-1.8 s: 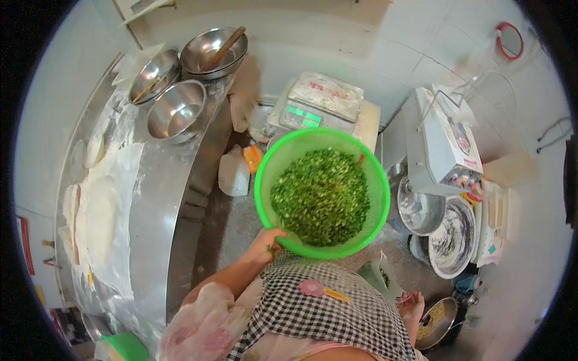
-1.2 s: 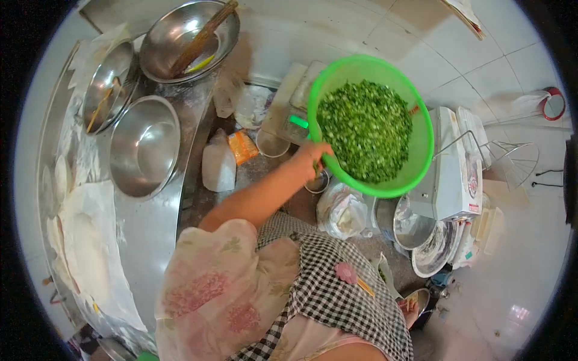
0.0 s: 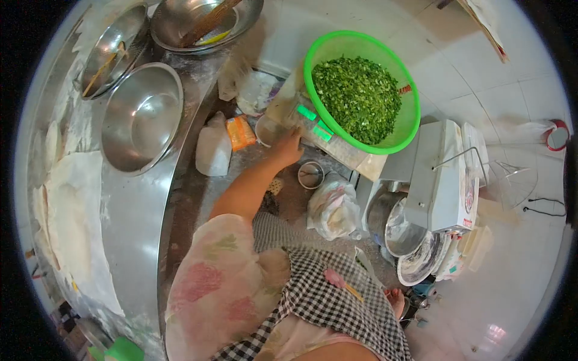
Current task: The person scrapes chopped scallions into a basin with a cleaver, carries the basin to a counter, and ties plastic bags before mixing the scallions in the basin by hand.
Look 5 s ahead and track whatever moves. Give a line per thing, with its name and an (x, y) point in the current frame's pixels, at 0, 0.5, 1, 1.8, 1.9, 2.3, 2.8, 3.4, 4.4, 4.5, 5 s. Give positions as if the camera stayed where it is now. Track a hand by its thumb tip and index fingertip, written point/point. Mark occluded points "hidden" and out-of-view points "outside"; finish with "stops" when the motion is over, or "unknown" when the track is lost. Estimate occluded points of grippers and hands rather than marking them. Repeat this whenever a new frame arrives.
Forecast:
clear plastic bag of chopped scallions: (365, 262) (357, 253) (356, 261) hidden hidden hidden hidden (346, 236) (286, 198) (288, 195) (288, 147)
left hand: (301, 148)/(296, 127) (319, 147)/(323, 131) (338, 151)/(330, 145) (351, 131)/(343, 134) (347, 130)/(339, 132) (344, 127)/(337, 128) (342, 123)/(335, 128) (338, 218)/(327, 186) (240, 174)/(260, 177) (243, 171)/(263, 173) (240, 142)/(251, 138)
right hand: (399, 289)/(396, 290) (401, 280)/(396, 282) (394, 283)/(388, 284) (383, 281)/(376, 280) (380, 281)/(374, 279) (374, 281)/(367, 282) (383, 283)/(377, 284) (392, 254)/(383, 253) (337, 195)/(336, 194) (339, 191)/(339, 188) (349, 110)/(345, 87)

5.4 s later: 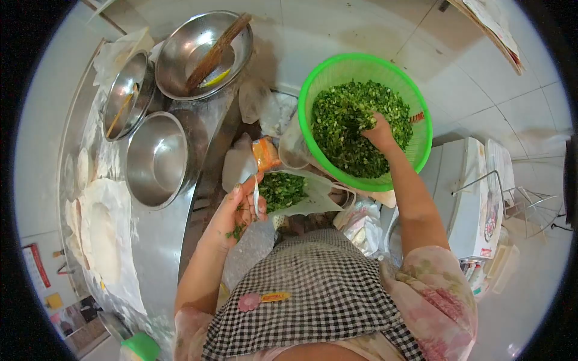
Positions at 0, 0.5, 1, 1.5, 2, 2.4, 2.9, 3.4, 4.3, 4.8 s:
clear plastic bag of chopped scallions: (293, 193) (301, 195) (299, 194) (293, 193) (287, 194) (279, 192) (293, 193) (276, 197) (235, 222) (239, 223)
left hand: (235, 184)/(262, 177) (254, 183)/(275, 178) (250, 178)/(277, 175) (241, 176)/(279, 171) (231, 191)/(263, 184) (226, 195)/(254, 185) (245, 176)/(272, 172) (241, 195)/(277, 191) (192, 226)/(223, 215) (195, 226)/(228, 212)
right hand: (363, 132)/(370, 110) (369, 136)/(378, 112) (367, 142)/(364, 120) (292, 203)/(280, 188) (330, 146)/(318, 120) (334, 131)/(322, 116) (357, 122)/(356, 105) (271, 189)/(255, 202) (227, 231)/(223, 230) (334, 159)/(332, 141)

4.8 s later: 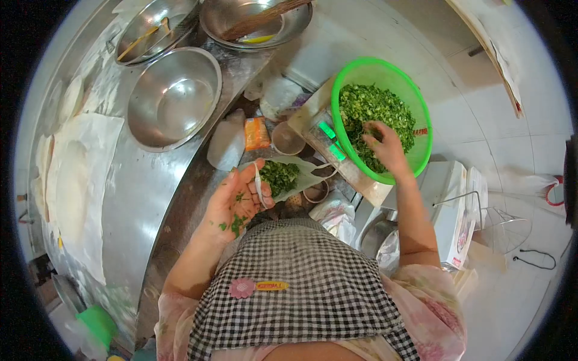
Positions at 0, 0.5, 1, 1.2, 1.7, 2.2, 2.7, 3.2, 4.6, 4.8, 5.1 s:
clear plastic bag of chopped scallions: (284, 177) (274, 197) (271, 175) (288, 172) (271, 189) (168, 217) (120, 203) (99, 218) (106, 218) (107, 216) (95, 215)
left hand: (232, 170)/(265, 165) (231, 176)/(267, 183) (243, 137)/(277, 147) (245, 136)/(277, 153) (227, 142)/(266, 151) unknown
right hand: (364, 142)/(365, 126) (378, 152)/(380, 139) (360, 127)/(361, 105) (369, 120)/(367, 104) (291, 175)/(280, 167) (164, 178)/(153, 170) (96, 205)/(97, 203) (63, 223)/(62, 219) (71, 221)/(72, 217) (71, 194)/(79, 200) (122, 33)/(135, 59)

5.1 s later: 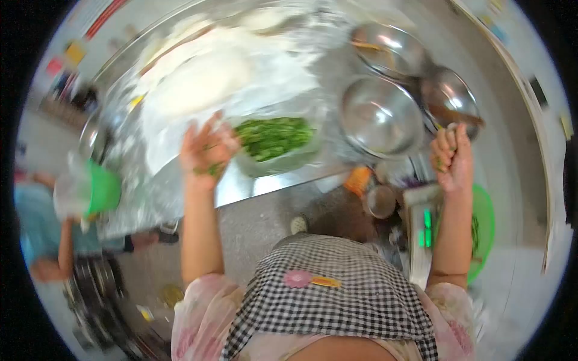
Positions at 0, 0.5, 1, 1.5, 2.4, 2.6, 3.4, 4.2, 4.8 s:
left hand: (191, 122)/(224, 111) (209, 123)/(232, 116) (252, 124)/(255, 115) (255, 139)/(257, 125) (235, 126)/(235, 132) (256, 150)/(258, 144) (238, 133)/(236, 124) (334, 190)/(333, 177) (387, 231)/(385, 220)
right hand: (461, 123)/(454, 144) (461, 251)/(469, 242) (459, 205)/(460, 197) (286, 122)/(284, 121) (288, 168)/(287, 168) (279, 160)/(273, 161) (313, 185)/(312, 169) (438, 266)/(439, 264) (451, 286)/(455, 280)

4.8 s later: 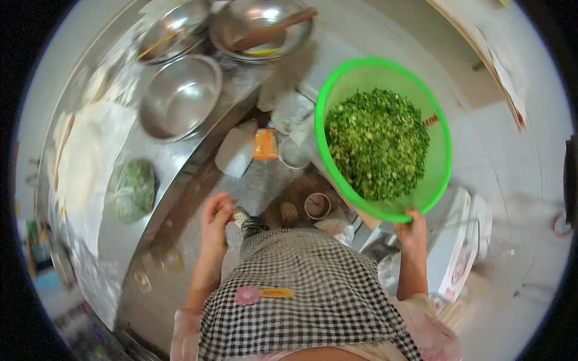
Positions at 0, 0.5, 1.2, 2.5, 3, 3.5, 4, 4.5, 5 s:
green plastic colander basin of chopped scallions: (382, 141) (203, 174) (96, 272) (100, 257) stops
clear plastic bag of chopped scallions: (135, 190) (135, 190) (135, 190) (131, 189) (130, 192) (131, 191) (131, 189) (127, 181) (113, 193)
left hand: (226, 206)/(224, 195) (183, 261)/(172, 241) (109, 324)/(107, 320) (104, 190)/(105, 193) (104, 198)/(106, 197) (98, 198)/(103, 203) (91, 205)/(107, 201) (91, 204)/(94, 202) (73, 211)/(74, 205)
right hand: (401, 213)/(403, 203) (340, 228)/(338, 189) (117, 262)/(115, 255) (100, 192)/(105, 189) (105, 189)/(109, 186) (106, 188)/(107, 185) (100, 188)/(99, 185) (104, 130)/(100, 138) (108, 202)/(102, 205)

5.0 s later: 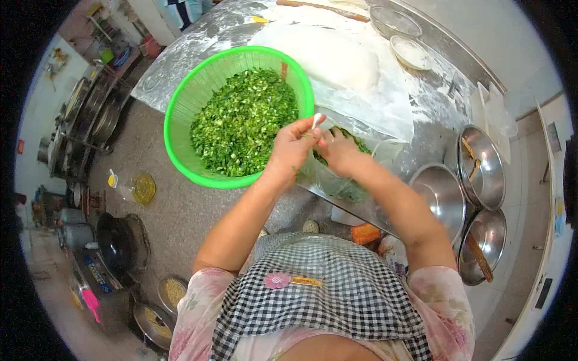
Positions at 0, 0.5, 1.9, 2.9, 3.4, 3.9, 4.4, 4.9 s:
clear plastic bag of chopped scallions: (341, 166) (334, 171) (313, 152) (337, 173) (330, 174) (314, 176) (331, 173) (251, 179)
left hand: (322, 132)/(324, 121) (308, 126)/(308, 114) (311, 165)/(316, 158) (359, 160)/(365, 147) (342, 149)/(345, 149) (352, 165)/(360, 161) (335, 156)/(332, 144) (213, 166)/(210, 150)
right hand: (328, 156)/(320, 143) (328, 159)/(321, 141) (234, 85)/(223, 72) (379, 140)/(373, 129) (379, 168)/(374, 159) (370, 172)/(361, 164) (390, 188)/(384, 180) (214, 134)/(207, 129)

